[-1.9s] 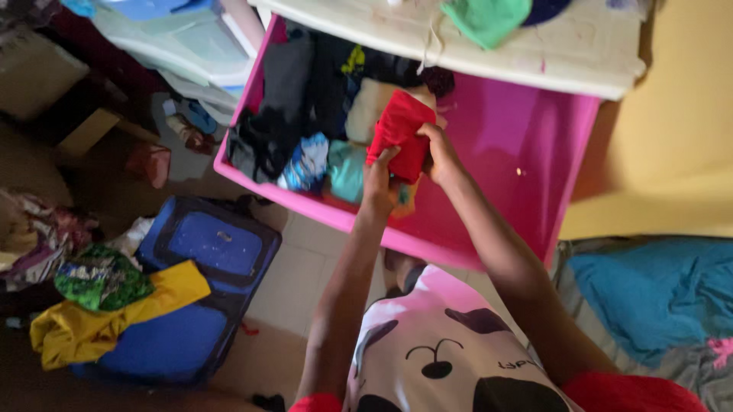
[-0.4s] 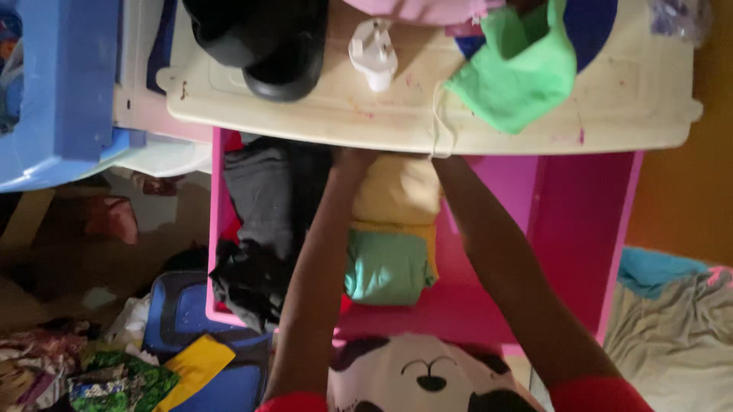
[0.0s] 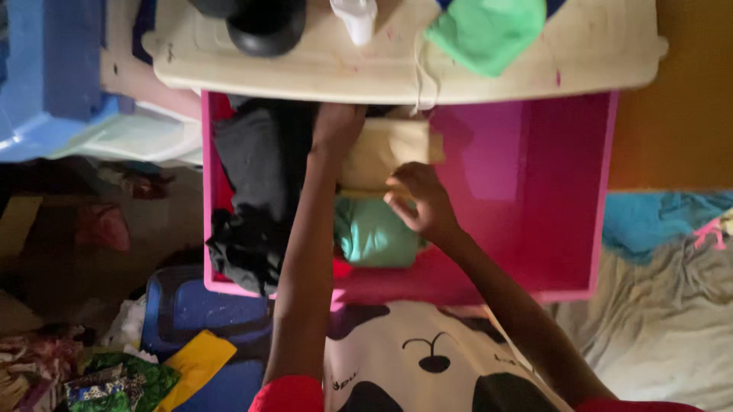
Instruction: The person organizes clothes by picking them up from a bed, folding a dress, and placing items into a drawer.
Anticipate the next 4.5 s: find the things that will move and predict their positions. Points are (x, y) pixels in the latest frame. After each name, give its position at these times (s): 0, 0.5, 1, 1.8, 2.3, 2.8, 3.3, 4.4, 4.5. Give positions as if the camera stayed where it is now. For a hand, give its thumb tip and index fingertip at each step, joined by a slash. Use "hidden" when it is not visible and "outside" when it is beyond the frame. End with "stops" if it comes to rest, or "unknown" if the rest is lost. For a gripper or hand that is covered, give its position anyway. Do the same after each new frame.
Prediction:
mint green folded garment: (378, 233) (387, 245) (387, 239) (405, 194) (425, 136) (418, 128) (401, 126) (372, 118) (370, 116)
left hand: (364, 101)/(359, 85) (386, 241)/(365, 213) (379, 252)/(346, 245) (403, 204)/(367, 161) (404, 124)/(359, 97) (397, 126)/(377, 92) (381, 107)/(374, 92) (386, 111)/(380, 98) (386, 113)/(380, 101)
right hand: (389, 194)/(395, 172) (391, 237)/(390, 199) (400, 233)/(384, 213) (411, 201)/(409, 181) (440, 123)/(429, 116) (447, 101)/(426, 93) (432, 93)/(414, 88) (395, 76)/(383, 73) (392, 72)/(380, 69)

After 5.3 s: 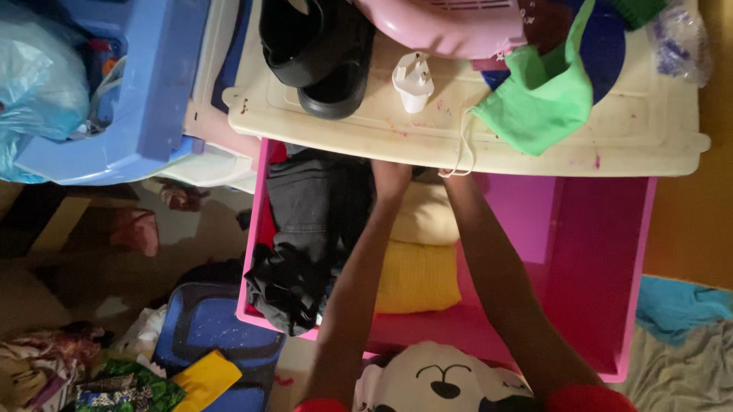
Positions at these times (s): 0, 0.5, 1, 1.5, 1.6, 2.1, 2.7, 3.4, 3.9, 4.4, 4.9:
left hand: (408, 143)/(403, 134) (401, 145)/(390, 134) (410, 148)/(398, 125) (387, 99)/(402, 86) (386, 103)/(403, 88) (400, 157)/(405, 149) (432, 311)/(418, 307) outside outside outside outside
right hand: (438, 98)/(424, 94) (469, 142)/(455, 134) (436, 147)/(447, 127) (421, 124)/(428, 105) (424, 126)/(430, 107) (443, 169)/(450, 147) (468, 311)/(473, 287) outside outside outside outside

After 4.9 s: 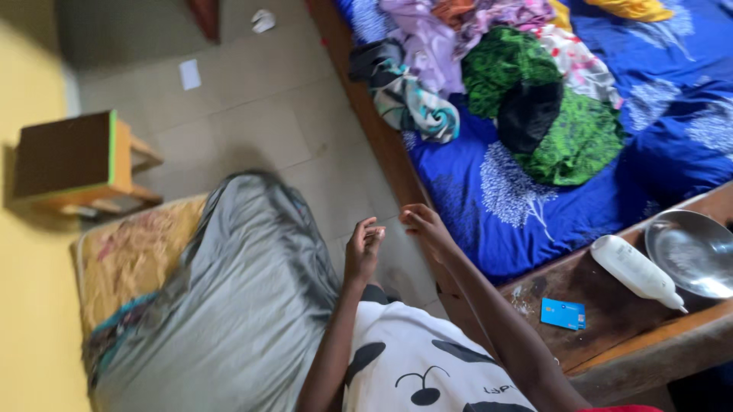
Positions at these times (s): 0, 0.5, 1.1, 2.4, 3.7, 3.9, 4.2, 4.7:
rust orange garment: hidden hidden hidden (537, 62) outside outside outside outside
green patterned dress with black lace: (541, 112) (541, 112) (541, 112) (558, 70) outside stops
left hand: (380, 232)/(375, 221) (382, 125)/(389, 123) (423, 58)/(427, 61) (490, 53)/(481, 80) outside outside outside outside
right hand: (409, 213)/(404, 211) (441, 141)/(437, 142) (467, 72)/(463, 76) (489, 85)/(503, 77) outside outside outside outside

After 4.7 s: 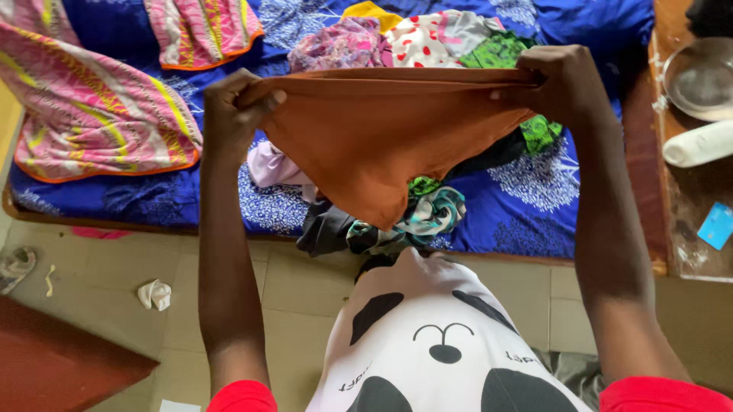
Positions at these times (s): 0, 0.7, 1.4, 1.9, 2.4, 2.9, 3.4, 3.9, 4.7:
rust orange garment: (384, 132) (421, 124) (414, 139) (423, 137) (423, 139) (429, 147) (439, 140) (558, 151) (652, 255)
left hand: (284, 95)/(271, 97) (323, 64)/(321, 79) (424, 97)/(432, 97) (435, 102)/(436, 104) (439, 151)/(452, 108) (424, 129)/(417, 93) (424, 120)/(422, 103) (603, 110)/(623, 80) (684, 213)/(688, 200)
right hand: (499, 94)/(540, 81) (549, 67)/(550, 62) (440, 91)/(448, 56) (439, 112)/(475, 43) (454, 117)/(469, 74) (479, 109)/(484, 88) (520, 127)/(496, 95) (687, 161)/(684, 143) outside

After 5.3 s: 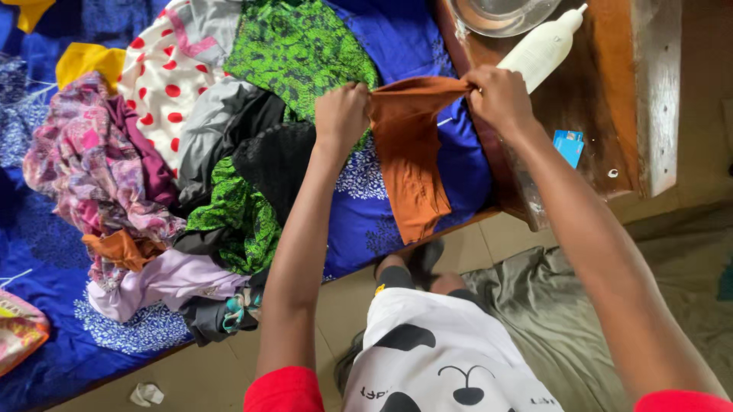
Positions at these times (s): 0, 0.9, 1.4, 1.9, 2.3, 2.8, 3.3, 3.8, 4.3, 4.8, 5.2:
rust orange garment: (410, 151) (414, 180) (418, 183) (419, 113) (414, 186) (414, 177) (415, 178) (409, 168) (417, 218) (412, 175) (411, 179)
left hand: (365, 99)/(361, 98) (407, 229)/(404, 213) (398, 155)/(397, 149) (391, 171)/(395, 165) (406, 237)/(411, 227) (386, 160)/(386, 151) (401, 182)/(389, 154) (400, 205)/(401, 171) (397, 216)/(398, 211) (384, 160)/(383, 149) (388, 181)/(389, 167)
right hand: (473, 89)/(466, 81) (442, 214)/(447, 195) (439, 147)/(436, 141) (479, 150)/(460, 135) (447, 225)/(444, 219) (438, 152)/(427, 132) (429, 174)/(427, 149) (425, 193)/(410, 169) (438, 201)/(421, 195) (426, 162)/(422, 143) (432, 176)/(421, 165)

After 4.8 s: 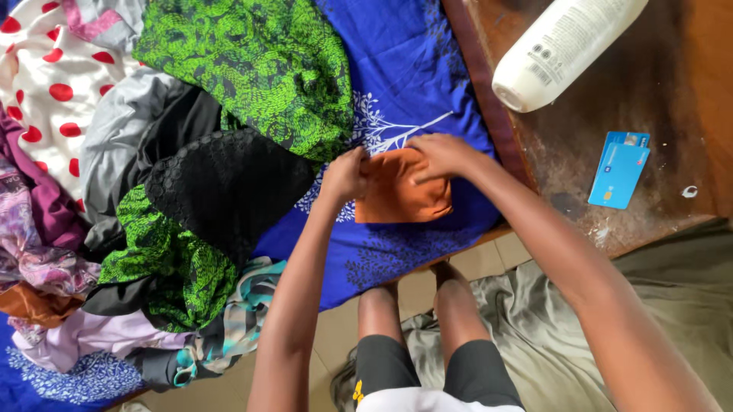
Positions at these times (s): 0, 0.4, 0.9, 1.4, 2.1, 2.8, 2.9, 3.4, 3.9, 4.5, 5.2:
rust orange garment: (402, 189) (399, 199) (401, 203) (405, 198) (427, 249) (627, 293) (684, 307) outside outside outside outside
left hand: (364, 171)/(363, 156) (369, 200)/(370, 183) (402, 231)/(390, 187) (401, 216)/(387, 183) (406, 260)/(402, 230) (580, 266)/(624, 260) (675, 306)/(668, 275) outside outside outside outside
right hand: (419, 172)/(413, 146) (426, 194)/(411, 180) (415, 235)/(412, 213) (398, 205)/(402, 175) (456, 256)/(432, 240) (666, 345)/(619, 285) (721, 364)/(664, 303) outside outside outside outside

